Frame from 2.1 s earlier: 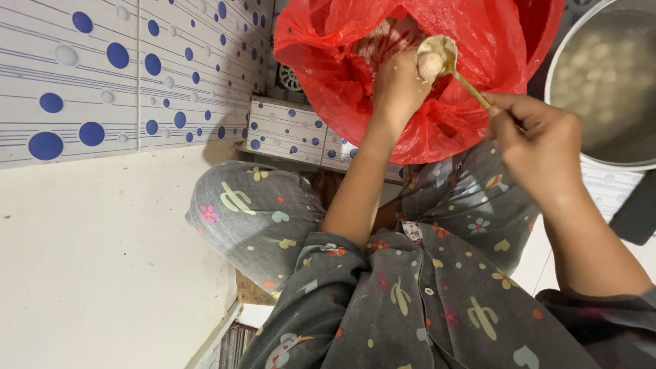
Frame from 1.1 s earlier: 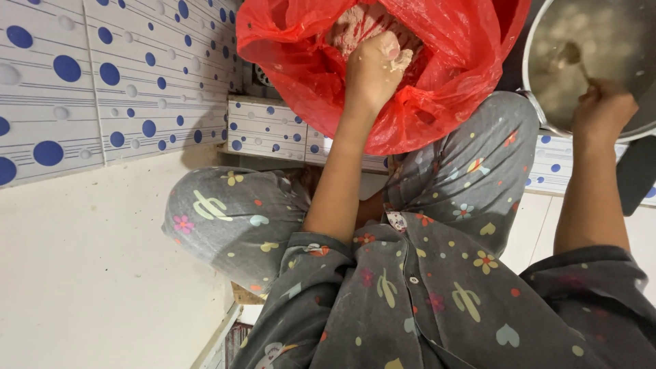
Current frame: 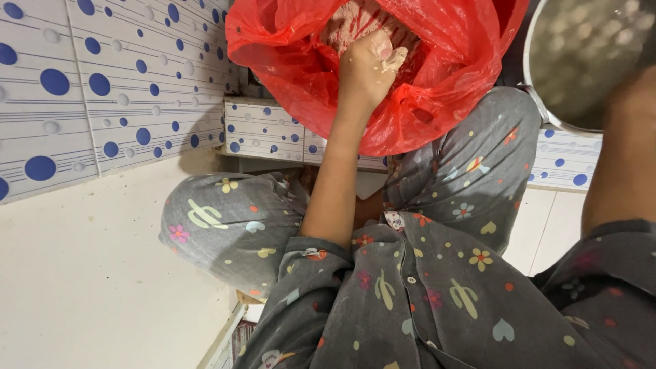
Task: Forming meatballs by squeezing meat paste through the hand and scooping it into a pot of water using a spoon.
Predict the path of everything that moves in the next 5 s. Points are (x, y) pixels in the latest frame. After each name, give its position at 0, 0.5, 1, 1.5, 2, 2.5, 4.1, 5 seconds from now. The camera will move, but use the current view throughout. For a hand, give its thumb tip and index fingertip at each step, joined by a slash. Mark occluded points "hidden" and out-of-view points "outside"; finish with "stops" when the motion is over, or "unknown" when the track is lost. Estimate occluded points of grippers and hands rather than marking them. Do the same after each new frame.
gold metal spoon: hidden hidden (630, 61) (498, 69) (453, 86) (467, 39) (510, 187) (487, 103)
lump of pale meat paste: (383, 50) (385, 48) (386, 45) (394, 73) (404, 35) (354, 41) (376, 127) (390, 74)
left hand: (399, 51)/(375, 65) (403, 49)/(373, 64) (409, 41)/(377, 59) (401, 37)/(391, 14) (453, 55)/(437, 34) (370, 39)/(353, 24) (404, 84)/(374, 95) (427, 69)/(411, 75)

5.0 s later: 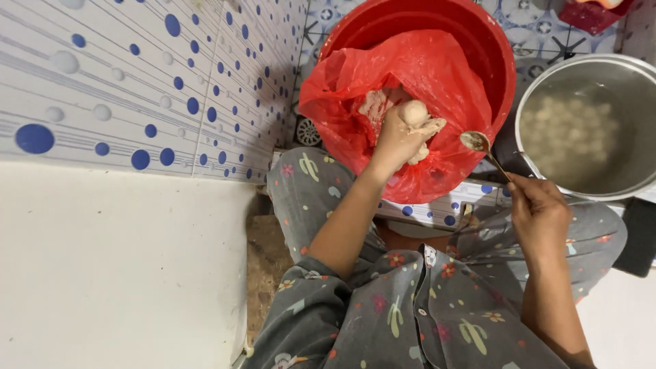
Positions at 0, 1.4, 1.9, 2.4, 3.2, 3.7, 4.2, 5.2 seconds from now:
gold metal spoon: (490, 155) (468, 118) (445, 126) (555, 129) (482, 153) (465, 153) (421, 107) (505, 118)
lump of pale meat paste: (416, 125) (423, 128) (420, 135) (387, 108) (419, 125) (432, 120) (406, 131) (419, 129)
pale round meatball: hidden (423, 122) (423, 120) (538, 114) hidden hidden hidden hidden
left hand: (444, 123)/(432, 126) (452, 137)/(440, 119) (437, 131)/(432, 129) (399, 88)/(386, 101) (440, 114)/(415, 117) (462, 140)/(457, 131) (423, 127)/(419, 121) (439, 131)/(427, 132)
right hand: (515, 186)/(511, 172) (506, 153)/(496, 139) (478, 157)/(466, 145) (575, 154)/(568, 154) (516, 178)/(508, 170) (486, 161)/(479, 163) (463, 139)/(448, 138) (525, 151)/(522, 143)

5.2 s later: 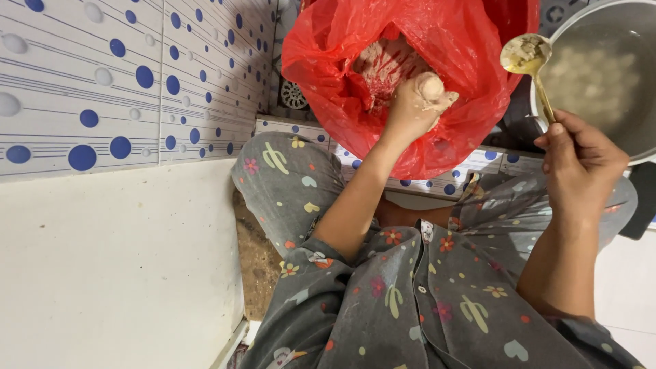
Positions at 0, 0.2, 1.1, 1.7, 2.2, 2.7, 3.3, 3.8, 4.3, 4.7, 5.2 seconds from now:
gold metal spoon: (536, 80) (535, 81) (531, 86) (530, 87) (590, 50) (464, 73) (519, 71) (460, 86) (458, 112) (586, 95) (592, 76)
lump of pale meat paste: (429, 92) (429, 89) (425, 84) (422, 91) (429, 89) (423, 92) (430, 91) (422, 99) (414, 96) (416, 94) (415, 91)
pale round meatball: hidden hidden hidden hidden hidden hidden hidden (422, 86) (437, 99) (570, 78) hidden
left hand: (453, 95)/(439, 97) (457, 99)/(447, 97) (452, 87)/(444, 83) (450, 93)/(435, 98) (463, 99)/(452, 75) (451, 96)/(445, 78) (459, 107)/(453, 80) (449, 101)/(444, 95) (417, 101)/(423, 95) (414, 99)/(415, 105) (435, 95)/(418, 102)
right hand: (557, 121)/(554, 111) (554, 122)/(552, 112) (549, 125)/(546, 114) (549, 126)/(545, 116) (594, 113)/(573, 98) (510, 130)/(491, 123) (550, 121)/(539, 105) (507, 134)/(487, 110) (495, 137)/(487, 128) (600, 121)/(592, 114) (601, 106)/(594, 99)

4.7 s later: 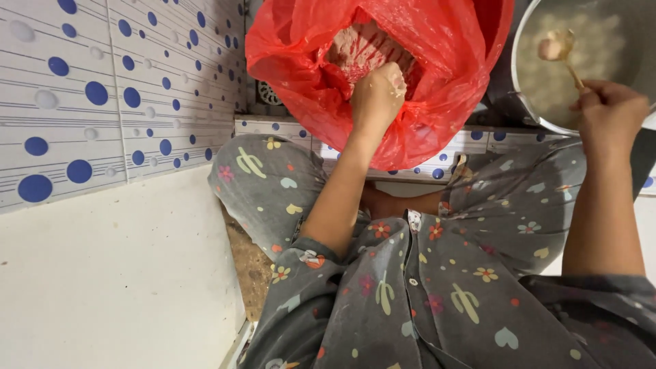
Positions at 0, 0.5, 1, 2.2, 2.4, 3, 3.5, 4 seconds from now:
gold metal spoon: (568, 65) (574, 45) (417, 117) (390, 119) (403, 110) (473, 75) stops
lump of pale meat paste: (392, 81) (389, 78) (389, 85) (376, 72) (384, 81) (375, 80) (383, 69) (384, 70)
left hand: (390, 86)/(391, 92) (411, 80)/(393, 90) (391, 71)/(400, 56) (354, 50)/(379, 49) (362, 47)/(387, 61) (386, 52)/(389, 58) (412, 73)/(403, 79) (416, 77)/(403, 65)
right hand: (583, 91)/(575, 85) (585, 75)/(576, 68) (444, 143)/(437, 137) (444, 158)/(426, 141) (458, 141)/(434, 121) (503, 120)/(496, 105) stops

